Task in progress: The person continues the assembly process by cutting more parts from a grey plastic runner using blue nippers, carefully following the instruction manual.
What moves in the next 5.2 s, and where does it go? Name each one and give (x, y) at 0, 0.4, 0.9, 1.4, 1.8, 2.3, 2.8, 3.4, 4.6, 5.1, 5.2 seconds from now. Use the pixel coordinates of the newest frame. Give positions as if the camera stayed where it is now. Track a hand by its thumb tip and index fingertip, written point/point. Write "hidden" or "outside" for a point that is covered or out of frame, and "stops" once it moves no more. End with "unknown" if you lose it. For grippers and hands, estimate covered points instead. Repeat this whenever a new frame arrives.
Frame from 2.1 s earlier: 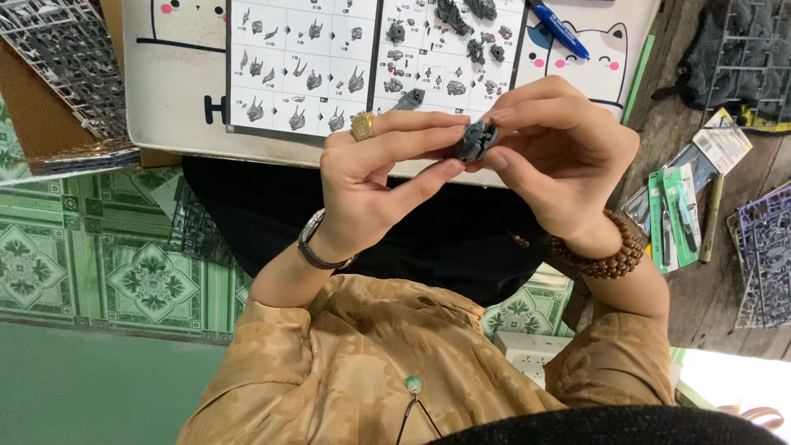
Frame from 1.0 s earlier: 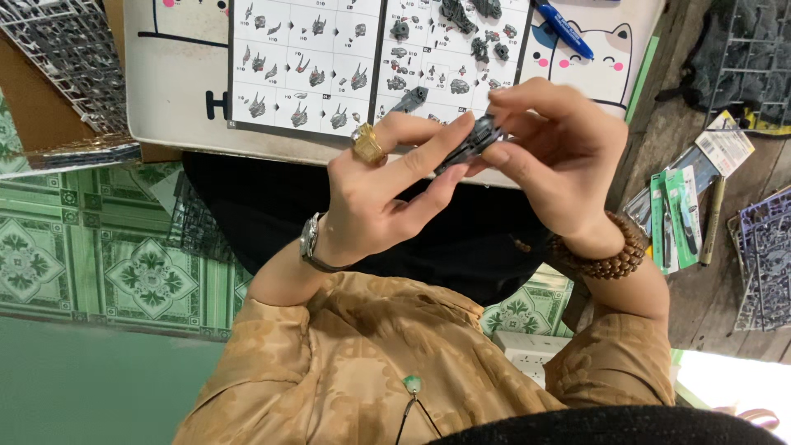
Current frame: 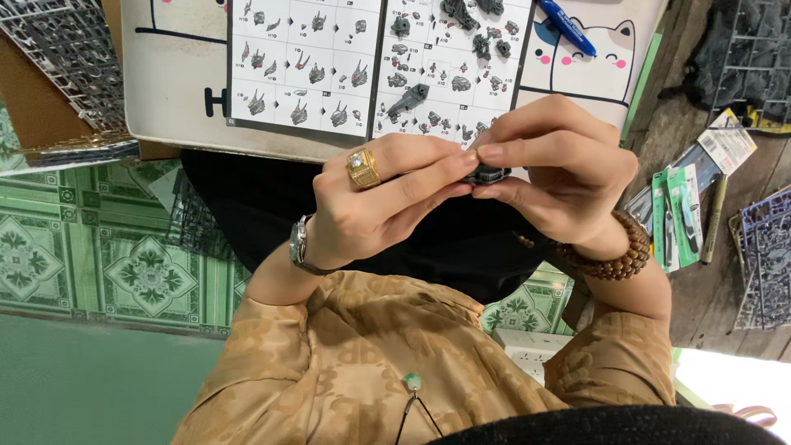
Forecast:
grey assembled model limb: (486, 173) (471, 168) (473, 172) (470, 169) (469, 156) (476, 160) (483, 185) (479, 178) (466, 57) (454, 65) (454, 64)
left hand: (461, 188)/(469, 156) (464, 183)/(455, 153) (471, 184)/(467, 159) (464, 181)/(465, 158) (452, 169)/(457, 143) (455, 182)/(442, 192) (454, 197)/(469, 192) (458, 195)/(460, 186) (465, 75)/(478, 35) (443, 77)/(455, 44) (443, 76)/(455, 43)
right hand: (477, 192)/(487, 154) (486, 182)/(488, 149) (490, 178)/(491, 152) (491, 178)/(491, 161) (484, 180)/(494, 132) (488, 181)/(493, 129) (496, 205)/(500, 158) (496, 196)/(496, 145) (466, 69)/(475, 50) (453, 71)/(465, 65) (452, 71)/(464, 65)

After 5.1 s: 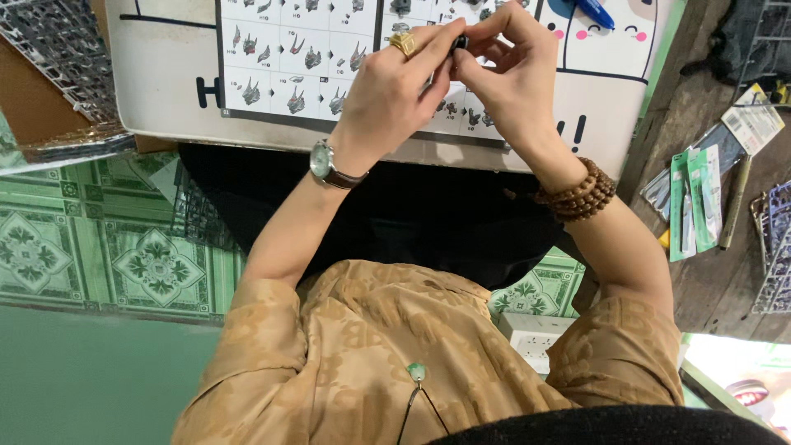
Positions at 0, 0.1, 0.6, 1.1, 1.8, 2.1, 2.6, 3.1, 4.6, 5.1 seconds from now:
small round grey model part: (400, 5) (400, 5) (426, 8) outside outside outside outside outside hidden outside
left hand: (448, 58)/(460, 21) (447, 57)/(460, 20) (417, 8)/outside (414, 3)/outside outside outside (404, 2)/outside outside outside outside
right hand: (459, 51)/(472, 45) (457, 51)/(471, 45) (471, 30)/(468, 22) (504, 11)/outside outside outside (445, 6)/outside outside outside outside

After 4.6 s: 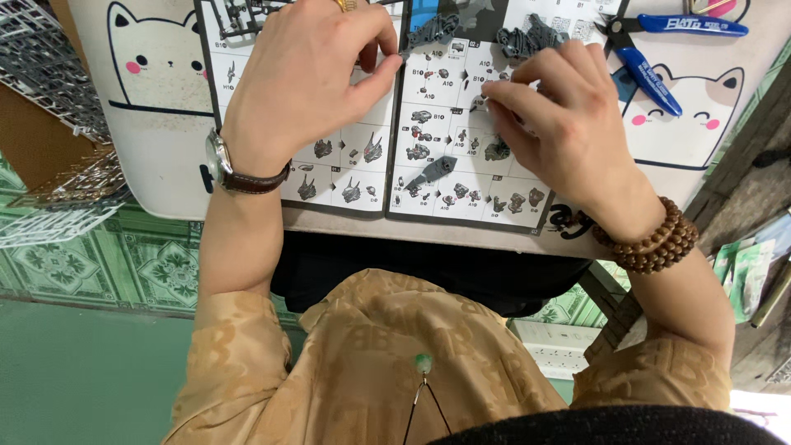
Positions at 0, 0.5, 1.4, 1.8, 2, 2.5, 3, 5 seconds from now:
left hand: (393, 53)/(377, 62) (397, 57)/(373, 68) (393, 51)/(374, 48) (398, 53)/(377, 50) (403, 46)/(381, 47) (420, 30)/(410, 22) (416, 19)/(404, 20) (423, 35)/(427, 21)
right hand: (486, 94)/(492, 85) (495, 87)/(496, 86) (463, 108)/(479, 104) (471, 106)/(489, 98) (506, 75)/(513, 82) (535, 51)/(534, 57) (554, 38)/(545, 45) (634, 9)/(657, 8)

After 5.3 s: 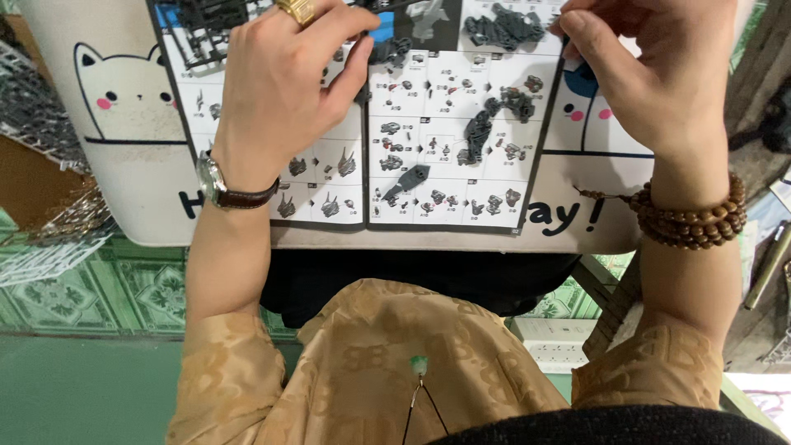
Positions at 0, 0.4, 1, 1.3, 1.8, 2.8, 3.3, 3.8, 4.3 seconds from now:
dark grey plastic runner: (210, 31) (210, 31) (210, 31) (210, 31) outside outside outside outside outside
left hand: (369, 33)/(369, 26) (370, 43)/(371, 30) (372, 41)/(370, 30) (352, 19)/(348, 22) outside outside outside unknown
right hand: (565, 11)/(572, 18) (534, 34)/(533, 40) (550, 37)/(539, 47) (490, 87)/(488, 91) (474, 96)/(470, 91) (478, 95)/(476, 94) (474, 102)/(474, 94) (489, 85)/(492, 89) (483, 87)/(484, 88)

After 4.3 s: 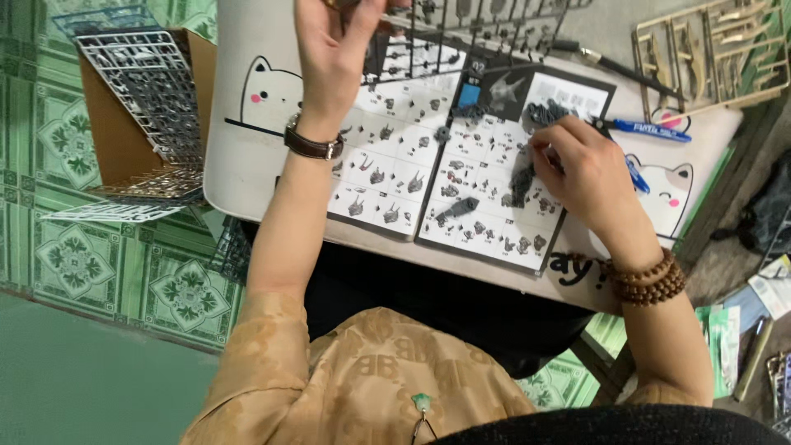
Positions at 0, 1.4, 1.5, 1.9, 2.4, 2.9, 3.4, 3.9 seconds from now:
dark grey plastic runner: (476, 27) (466, 33) (456, 39) (427, 57) (409, 68) (400, 74) (382, 80) (381, 81)
grey jointed model subassembly: (468, 112) (468, 112) (468, 112) (468, 112) (468, 112) (468, 112) (468, 112) (490, 97)
left hand: outside (388, 13)/outside unknown
right hand: (535, 146)/(536, 146) (529, 154)/(531, 149) (529, 148)/(530, 146) (537, 145)/(535, 142) (540, 141)/(531, 129) (506, 148)/(500, 126) (513, 142)/(509, 124) (479, 134)/(476, 122)

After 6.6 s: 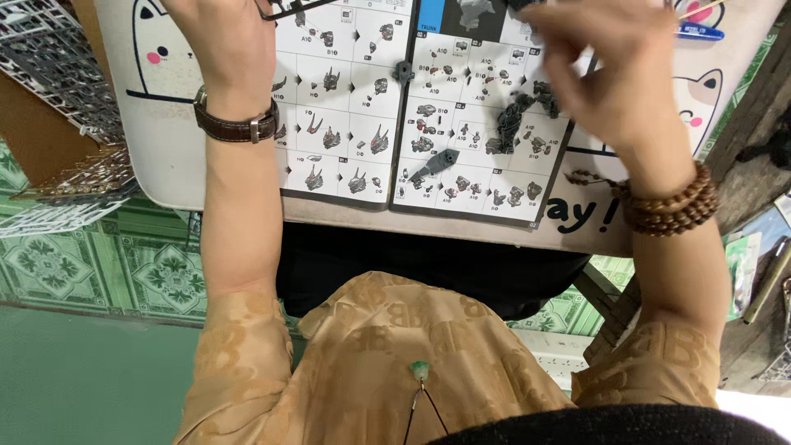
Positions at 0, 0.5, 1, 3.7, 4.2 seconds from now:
right hand: (565, 28)/(534, 34) (506, 54)/(472, 45) (489, 83)/(467, 64) (489, 82)/(464, 74) (470, 107)/(448, 101)

